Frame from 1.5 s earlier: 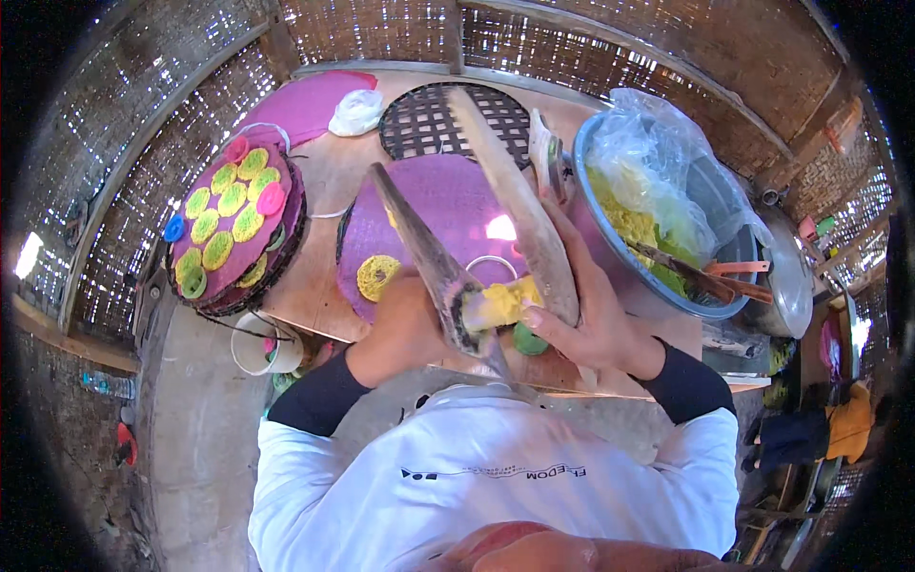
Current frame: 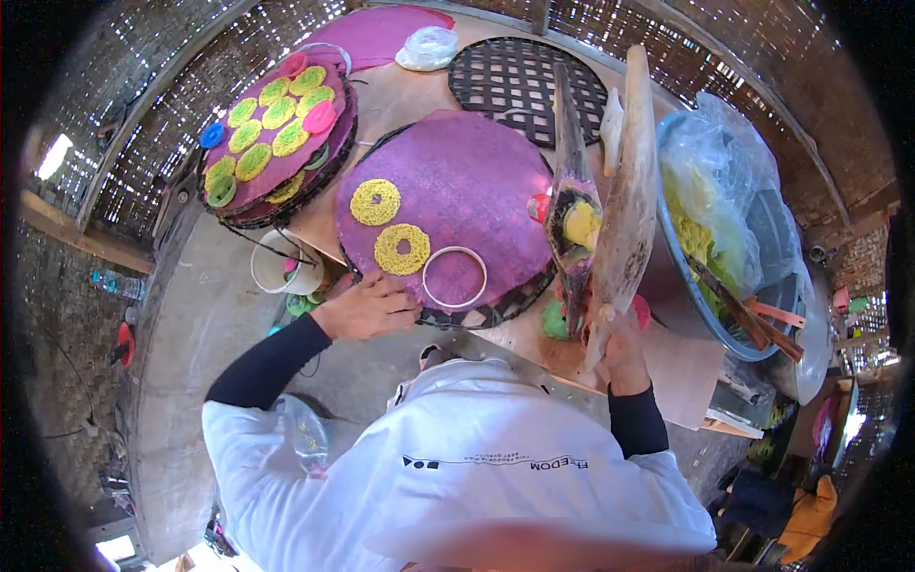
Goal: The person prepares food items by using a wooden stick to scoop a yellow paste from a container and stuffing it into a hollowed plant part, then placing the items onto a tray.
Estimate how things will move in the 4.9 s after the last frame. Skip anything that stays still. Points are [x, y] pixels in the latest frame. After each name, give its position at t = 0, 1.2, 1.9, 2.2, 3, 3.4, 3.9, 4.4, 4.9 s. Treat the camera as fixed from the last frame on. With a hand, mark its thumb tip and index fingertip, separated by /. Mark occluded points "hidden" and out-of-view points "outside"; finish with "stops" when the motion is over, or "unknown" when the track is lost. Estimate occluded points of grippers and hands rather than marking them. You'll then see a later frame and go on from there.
dark wooden dough press barrel with handles: [572, 222] [411, 258] [400, 259] [408, 262] [394, 260] [433, 234] [312, 223] [321, 225] [470, 198]
pale wooden press plunger with handles: [626, 222] [430, 202] [413, 214] [424, 223] [407, 231] [448, 194] [318, 175] [331, 178] [520, 159]
white ring mold: [455, 276] [455, 276] [455, 276] [455, 276] [455, 276] [455, 276] [435, 267] [493, 247] [476, 259]
left hand: [398, 324]/[411, 313] [273, 184]/[316, 126] [282, 188]/[313, 154] [287, 188]/[314, 172] [292, 182]/[305, 178] [300, 168]/[360, 136] [352, 213]/[335, 192] [357, 216]/[339, 201] [465, 227]/[459, 135]
right hand: [601, 309]/[582, 269] [516, 236]/[504, 268] [484, 240]/[474, 263] [488, 245]/[494, 259] [452, 261]/[467, 259] [505, 242]/[513, 232] [433, 290]/[437, 232] [487, 281]/[501, 202] [564, 271]/[549, 257]

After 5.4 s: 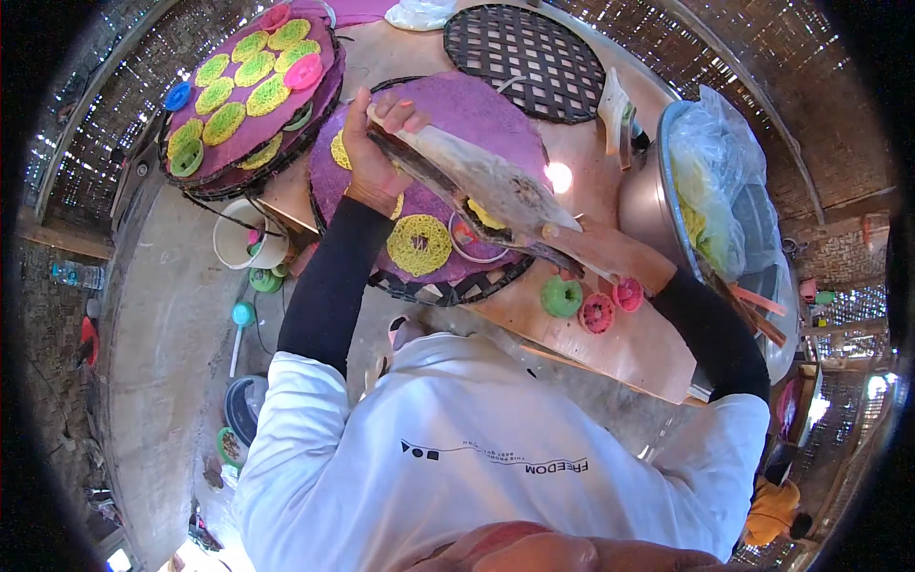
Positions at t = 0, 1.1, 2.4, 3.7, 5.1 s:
dark wooden dough press barrel with handles: [475, 214] [458, 225] [400, 166] [501, 183] [434, 181]
pale wooden press plunger with handles: [493, 186] [477, 197] [417, 126] [587, 186] [516, 93]
white ring mold: [479, 233] [479, 233] [482, 230] [485, 202] [485, 202]
wooden scooping stick: [722, 297] [722, 297] [722, 297] [722, 297] [746, 258]
left hand: [358, 90]/[372, 120] [355, 117]/[352, 145] [436, 177]/[431, 148] [513, 214]/[546, 173] [501, 148]/[415, 86]
right hand: [542, 242]/[541, 259] [515, 239]/[532, 233] [479, 260]/[495, 198] [582, 90]/[602, 64] [732, 269]/[732, 254]

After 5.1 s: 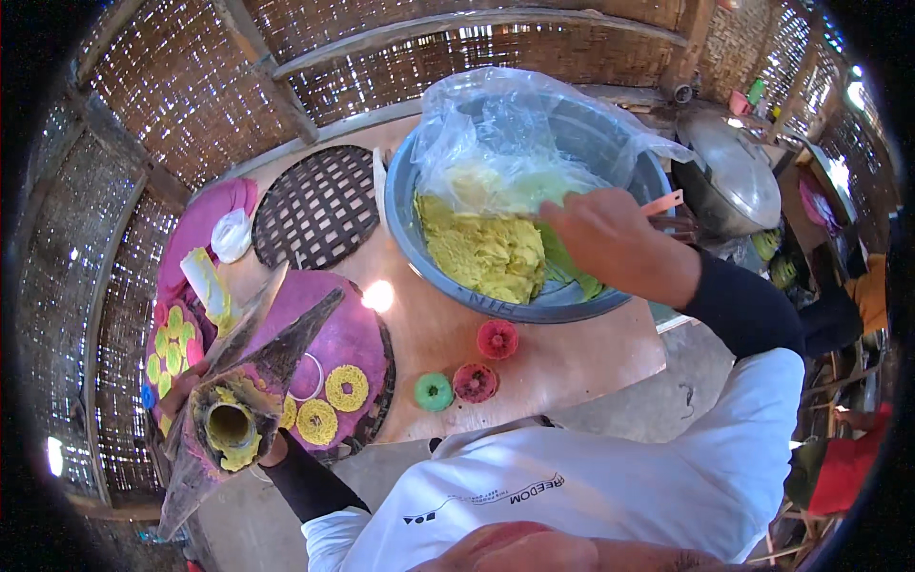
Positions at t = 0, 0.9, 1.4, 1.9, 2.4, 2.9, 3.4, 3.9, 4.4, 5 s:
dark wooden dough press barrel with handles: [229, 422] [260, 343] [292, 270] [230, 261] [245, 267] [215, 265] [130, 378] [186, 338] [256, 410] [243, 364]
pale wooden press plunger with handles: [236, 332] [250, 275] [261, 219] [201, 236] [207, 233] [210, 289] [223, 364] [311, 349] [228, 388] [240, 324]
wooden scooping stick: [550, 222] [534, 249] [350, 284] [301, 296] [305, 303] [368, 315] [495, 247] [508, 307] stops
left hand: [240, 382]/[194, 379] [266, 312]/[242, 298] [341, 278]/[291, 241] [222, 262]/[218, 229] [249, 249]/[216, 249] [234, 253]/[197, 238] [149, 389]/[146, 362] [204, 332]/[193, 312] [290, 433]/[261, 392] [171, 346]/[183, 284]
right hand: [568, 233]/[557, 218] [568, 256]/[539, 242] [456, 285]/[417, 247] [426, 339]/[388, 291] [407, 348]/[375, 309] [479, 341]/[454, 313] [491, 252]/[483, 232] [319, 343]/[293, 337] [260, 442]/[220, 353] [290, 343]/[305, 356]

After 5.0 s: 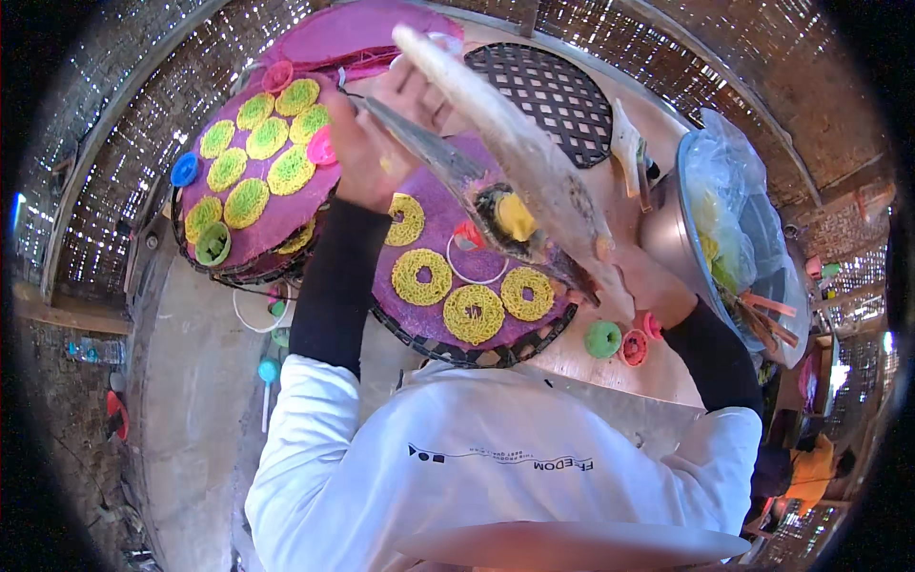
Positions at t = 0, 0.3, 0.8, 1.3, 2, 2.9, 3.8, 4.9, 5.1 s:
dark wooden dough press barrel with handles: [490, 214] [485, 234] [475, 247] [480, 231] [499, 214] [408, 198] [407, 197] [395, 206] [383, 210]
pale wooden press plunger with handles: [536, 172] [513, 194] [495, 215] [495, 202] [525, 175] [428, 161] [428, 163] [423, 172] [407, 173]
white ring mold: [478, 255] [478, 255] [478, 255] [478, 255] [478, 255] [478, 255] [476, 251] [481, 250] [494, 245]
left hand: [388, 119]/[439, 61] [360, 110]/[389, 117] [370, 130]/[379, 155] [382, 122]/[383, 151] [437, 186]/[454, 138] [460, 208]/[444, 169] [458, 216]/[441, 174] [446, 219]/[435, 190] [432, 216]/[418, 189]
right hand: [594, 236]/[546, 247] [562, 232]/[535, 260] [543, 243]/[528, 265] [544, 246]/[556, 258] [564, 229]/[558, 251] [512, 273]/[512, 244] [507, 267]/[504, 226] [500, 270]/[481, 207] [532, 252]/[523, 179]

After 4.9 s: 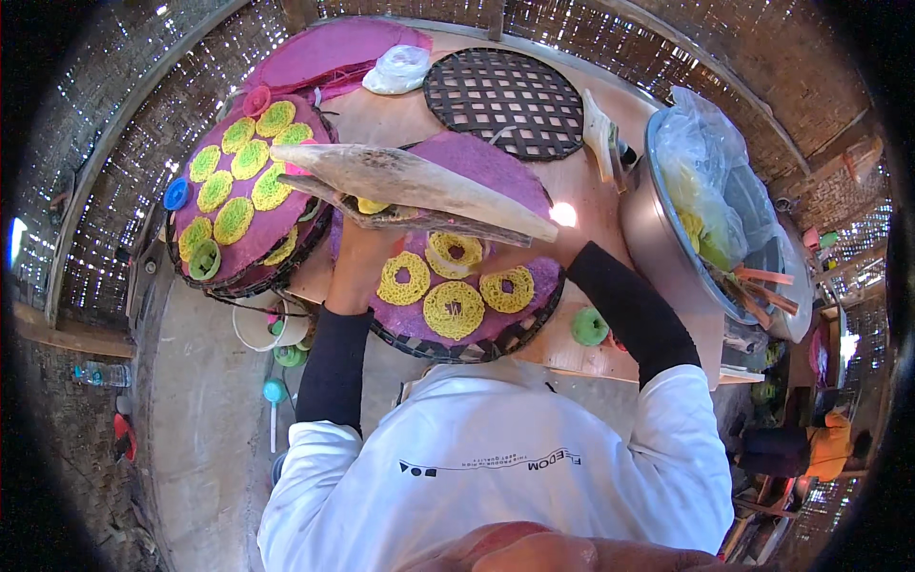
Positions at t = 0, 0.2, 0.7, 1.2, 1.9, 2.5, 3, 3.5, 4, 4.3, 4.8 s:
dark wooden dough press barrel with handles: [366, 212] [354, 217] [388, 248] [495, 240] [533, 229] [547, 228] [491, 238] [520, 211] [602, 195] [584, 158] [554, 120]
pale wooden press plunger with handles: [389, 177] [373, 179] [385, 203] [582, 249] [661, 150] [595, 135] [530, 144] [546, 140] [606, 101] [575, 94] [525, 59]
white ring mold: [456, 249] [469, 242] [500, 227] stops
wooden scooping stick: [736, 293] [736, 293] [736, 293] [736, 293] [736, 293] [724, 264] [714, 237] [720, 268] [749, 259] [719, 233] [674, 195]
left hand: [414, 219]/[403, 193] [401, 217]/[386, 193] [418, 221]/[404, 189] [501, 283]/[509, 243] [573, 185]/[546, 109] [588, 186]/[520, 137] [527, 179]/[460, 139] [531, 163]/[494, 132] [617, 154]/[611, 133] [598, 154]/[601, 125] [583, 121]/[537, 60]
right hand: [479, 267]/[453, 207] [509, 247]/[492, 176] [559, 189]/[552, 150] [576, 170]/[592, 118] [711, 213]/[705, 195] [712, 280]/[715, 280] [707, 263]/[703, 253] [708, 277]/[698, 267] [734, 270]/[717, 259] [688, 280]/[694, 239] [634, 258]/[654, 214]

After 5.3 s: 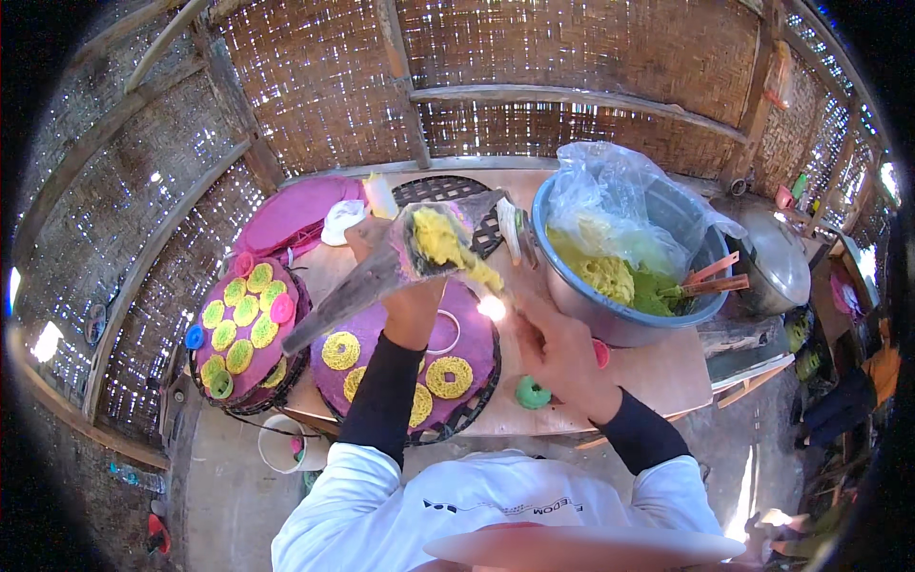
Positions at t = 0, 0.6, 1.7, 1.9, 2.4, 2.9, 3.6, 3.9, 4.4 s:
dark wooden dough press barrel with handles: [415, 246] [282, 265] [413, 350] [434, 383] [546, 313] [584, 361] [599, 371] [582, 369] [565, 371]
pale wooden press plunger with handles: [383, 209] [404, 269] [469, 291] [461, 347] [604, 309] [631, 350] [647, 350] [629, 351] [611, 357]
wooden scooping stick: [483, 272] [626, 283] [675, 296] stops
left hand: [428, 239]/[388, 224] [307, 252]/[299, 234] [447, 375]/[428, 333] [454, 410]/[447, 366] [466, 370]/[452, 345] [491, 392]/[482, 379] [467, 442]/[462, 418] [394, 467]/[399, 465] [430, 427]/[443, 428]
right hand: [519, 326]/[513, 292] [638, 283]/[642, 282] [465, 358]/[481, 260] [457, 406]/[471, 322] [555, 400]/[549, 363] [609, 442]/[586, 412] [626, 445]/[603, 414] [611, 446]/[589, 412] [598, 446]/[577, 412]

